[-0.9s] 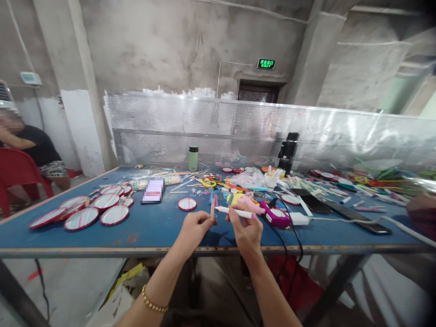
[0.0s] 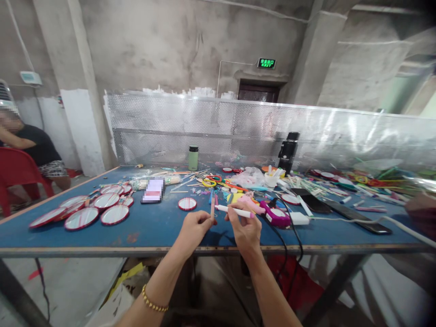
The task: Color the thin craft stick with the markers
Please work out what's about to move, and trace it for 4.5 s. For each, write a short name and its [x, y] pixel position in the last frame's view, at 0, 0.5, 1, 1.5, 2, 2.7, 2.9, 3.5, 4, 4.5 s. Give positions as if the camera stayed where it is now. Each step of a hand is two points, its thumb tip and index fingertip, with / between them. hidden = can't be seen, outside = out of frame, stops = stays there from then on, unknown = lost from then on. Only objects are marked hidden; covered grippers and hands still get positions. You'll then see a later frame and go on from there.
right hand: [230, 208]/[228, 210] [229, 210]/[226, 213] [229, 210]/[226, 212] [228, 213]/[226, 215] [227, 215]/[225, 219] [227, 214]/[225, 218] [228, 214]/[226, 218] [227, 215]/[223, 219] [225, 215]/[222, 218] [228, 215]/[225, 219]

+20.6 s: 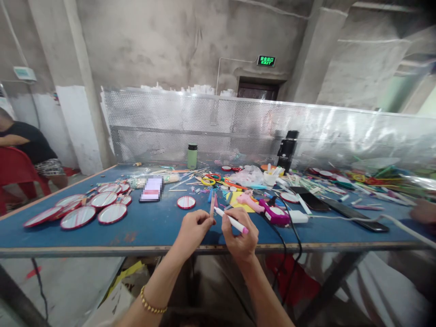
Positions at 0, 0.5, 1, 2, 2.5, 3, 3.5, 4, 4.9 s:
right hand: [226, 215]/[223, 216] [225, 215]/[222, 217] [224, 215]/[222, 216] [224, 217]/[222, 218] [226, 216]/[223, 216] [223, 216]/[220, 214] [226, 217]/[222, 215] [227, 217]/[222, 215] [232, 207]/[229, 210]

